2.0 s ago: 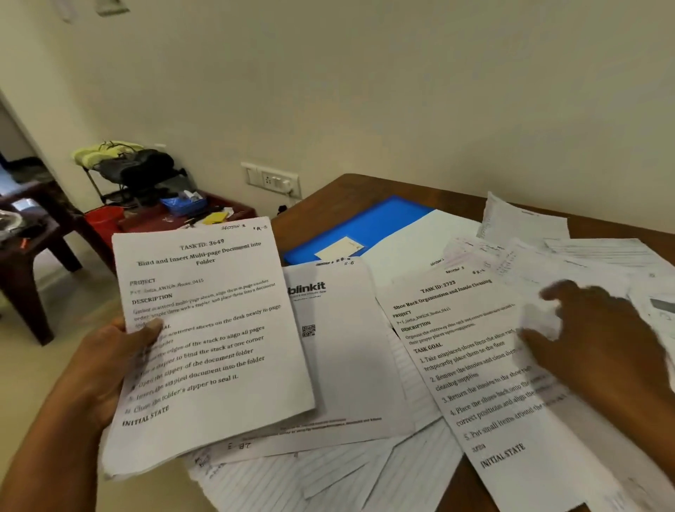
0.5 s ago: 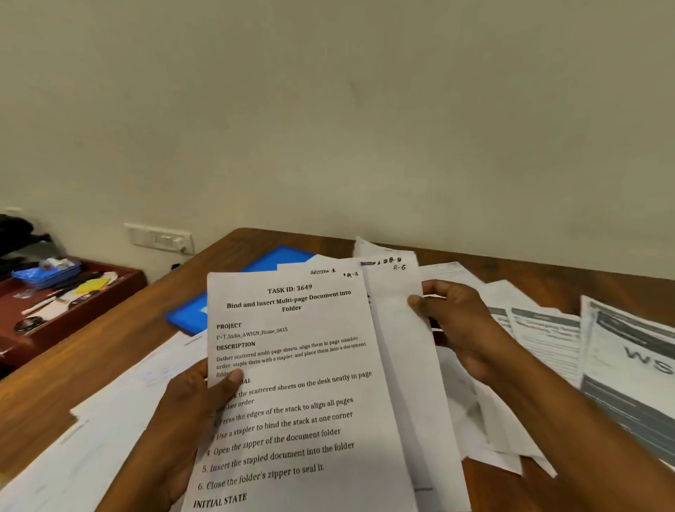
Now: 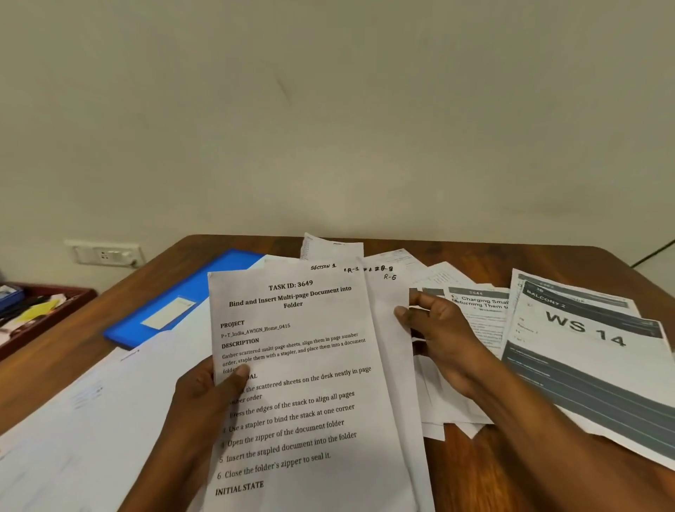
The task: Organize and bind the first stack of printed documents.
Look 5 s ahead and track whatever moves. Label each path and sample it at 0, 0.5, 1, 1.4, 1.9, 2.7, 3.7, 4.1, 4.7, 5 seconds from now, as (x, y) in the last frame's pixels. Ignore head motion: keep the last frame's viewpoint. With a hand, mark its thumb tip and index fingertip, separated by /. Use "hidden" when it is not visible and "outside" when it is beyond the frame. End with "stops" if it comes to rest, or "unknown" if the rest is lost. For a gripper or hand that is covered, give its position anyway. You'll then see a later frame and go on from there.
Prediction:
stack of printed documents: (304, 399) (327, 392) (348, 389) (353, 378) (361, 378) (279, 407) (239, 412) (275, 408) (281, 409) (285, 409)
white sheet with blinkit logo: (399, 375) (417, 386) (431, 396) hidden hidden hidden hidden hidden hidden hidden
printed shoe rack task sheet: (236, 362) (236, 362) (236, 362) (236, 362) (236, 362) hidden (350, 403) (377, 401) (379, 402) (383, 402)
left hand: (247, 370)/(256, 361) (269, 364)/(276, 357) (286, 361)/(294, 354) (293, 352)/(301, 344) (303, 350)/(267, 315) (238, 390)/(242, 383) (195, 403)/(199, 392) (227, 398)/(231, 388) (231, 400)/(236, 388) (236, 397)/(241, 388)
right hand: (396, 309)/(388, 302) (409, 311)/(403, 302) (416, 301)/(401, 300) (423, 291)/(399, 298) (400, 319)/(396, 300) (377, 355)/(365, 334) (351, 359)/(356, 336) (380, 355)/(395, 332) (353, 327)/(364, 308) (370, 322)/(374, 312)

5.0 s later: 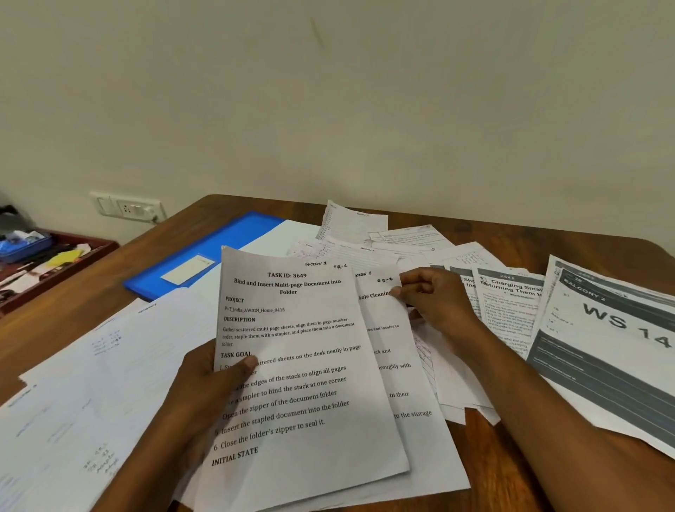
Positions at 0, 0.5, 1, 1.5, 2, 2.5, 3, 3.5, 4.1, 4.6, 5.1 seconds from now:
stack of printed documents: (301, 375) (313, 373) (364, 367) (388, 364) (398, 363) (406, 350) (422, 267) (414, 282) (418, 281) (414, 275) (414, 273)
printed shoe rack task sheet: (405, 380) (425, 387) (481, 387) hidden hidden hidden hidden hidden hidden hidden hidden
left hand: (252, 359)/(257, 350) (267, 357)/(272, 348) (318, 350)/(321, 337) (339, 349)/(344, 335) (345, 351)/(348, 337) (358, 340)/(333, 314) (364, 294)/(365, 286) (385, 306)/(372, 296) (377, 316)/(374, 304) (375, 312)/(374, 305) (376, 320)/(374, 313)
right hand: (393, 296)/(398, 287) (416, 284)/(419, 275) (464, 269)/(456, 268) (472, 270)/(456, 269) (448, 275)/(456, 264) (452, 271)/(459, 251) (473, 259)/(485, 249) (460, 280)/(474, 264) (457, 291)/(463, 276) (449, 299)/(456, 284) (449, 306)/(456, 294)

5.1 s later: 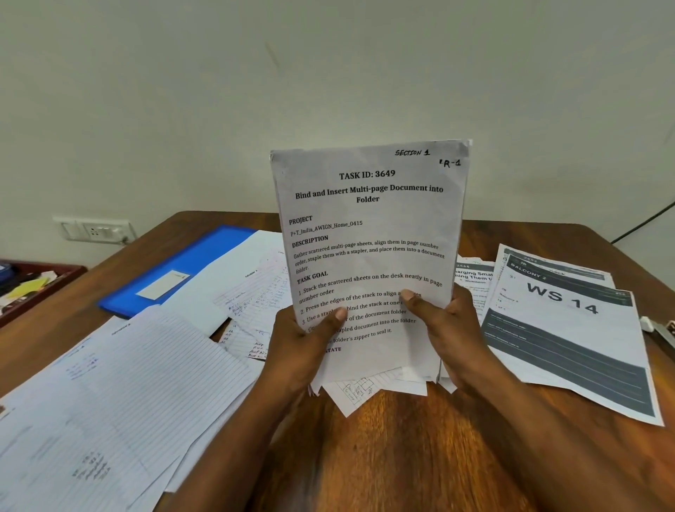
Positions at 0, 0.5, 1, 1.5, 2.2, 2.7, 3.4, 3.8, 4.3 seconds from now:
stack of printed documents: (371, 266) (371, 270) (378, 285) (412, 350) (407, 362) (415, 346) (404, 352) (421, 379) (415, 381)
left hand: (341, 311)/(340, 304) (342, 315)/(339, 308) (349, 331)/(349, 319) (375, 387)/(381, 368) (355, 329)/(365, 321) (361, 335)/(366, 324) (346, 306)/(347, 298) (361, 317)/(363, 309) (365, 317)/(348, 277)
right hand: (404, 292)/(408, 281) (403, 296)/(402, 284) (412, 306)/(408, 291) (447, 315)/(442, 301) (444, 335)/(437, 320) (453, 323)/(448, 310) (437, 329)/(431, 312) (441, 279)/(456, 250) (445, 279)/(444, 263)

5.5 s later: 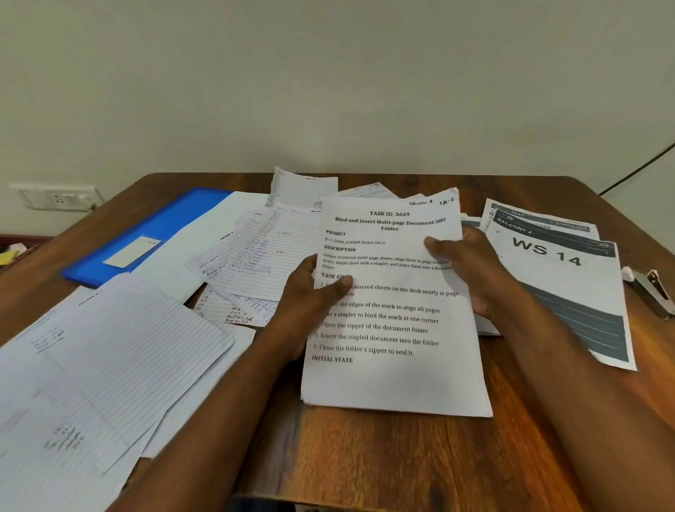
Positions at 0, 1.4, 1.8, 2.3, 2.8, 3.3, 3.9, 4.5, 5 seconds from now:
stack of printed documents: (393, 299) (385, 266) (381, 262) (401, 255) stops
left hand: (349, 281)/(339, 262) (345, 281)/(347, 276) (343, 283)/(345, 276) (330, 290)/(333, 276) (337, 315)/(319, 301) (332, 323)/(322, 304) (316, 322)/(330, 310) (324, 318)/(328, 305) (332, 317)/(328, 296)
right hand: (426, 243)/(422, 228) (415, 260)/(420, 239) (409, 267)/(454, 236) (436, 279)/(431, 262) (435, 276)/(431, 257) stops

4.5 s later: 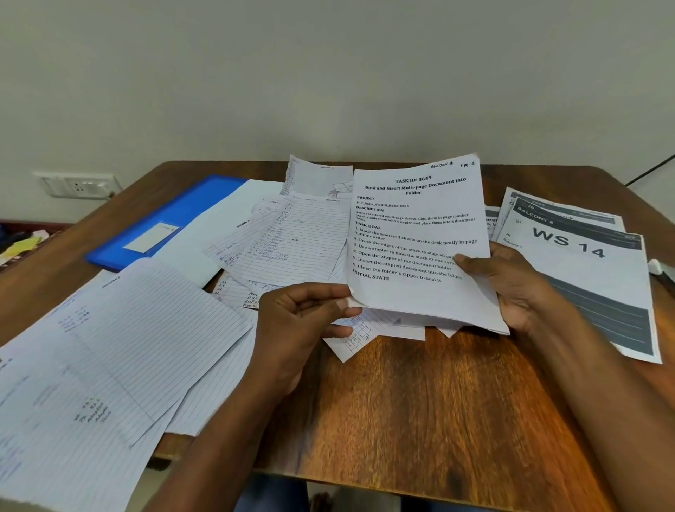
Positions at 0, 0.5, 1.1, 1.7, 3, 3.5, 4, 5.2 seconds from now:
stack of printed documents: (422, 241) (421, 241) (421, 240) (421, 240) (419, 241) (418, 238) (422, 226) (447, 299)
left hand: (342, 304)/(346, 290) (350, 302)/(346, 281) (347, 295)/(342, 268) (341, 297)/(348, 283) (361, 297)/(344, 303) (337, 295)/(334, 272) (348, 316)/(341, 275) (382, 233)/(391, 243)
right hand: (454, 265)/(449, 246) (453, 265)/(450, 246) (452, 265)/(448, 246) (452, 265)/(449, 246) (452, 265)/(448, 246) (452, 263)/(450, 244) (458, 252)/(455, 234) (494, 276)/(484, 263)

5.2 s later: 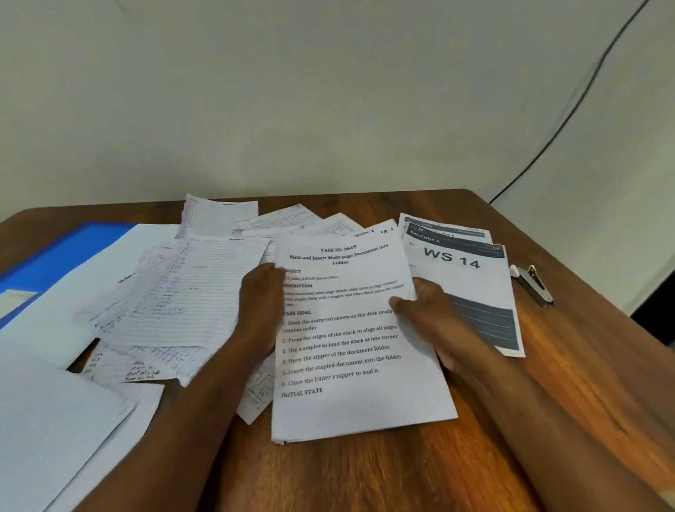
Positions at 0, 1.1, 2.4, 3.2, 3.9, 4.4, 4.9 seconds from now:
stack of printed documents: (353, 329) (350, 340) (359, 345) (349, 359) (336, 374) (264, 369) (263, 375)
small metal and white stapler: (533, 284) (532, 272) (355, 248) (353, 258) (347, 262) (356, 275) (357, 285)
left hand: (282, 272)/(294, 281) (282, 267)/(296, 283) (296, 272)/(300, 292) (297, 269)/(307, 273) (318, 270)/(325, 278) (318, 276)/(313, 290) (317, 283)/(311, 295)
right hand: (391, 300)/(380, 290) (515, 267)/(532, 281) (348, 259)/(351, 247) (345, 268)/(343, 253) (346, 271)/(330, 262) (355, 273)/(344, 278) (353, 281)/(343, 293)

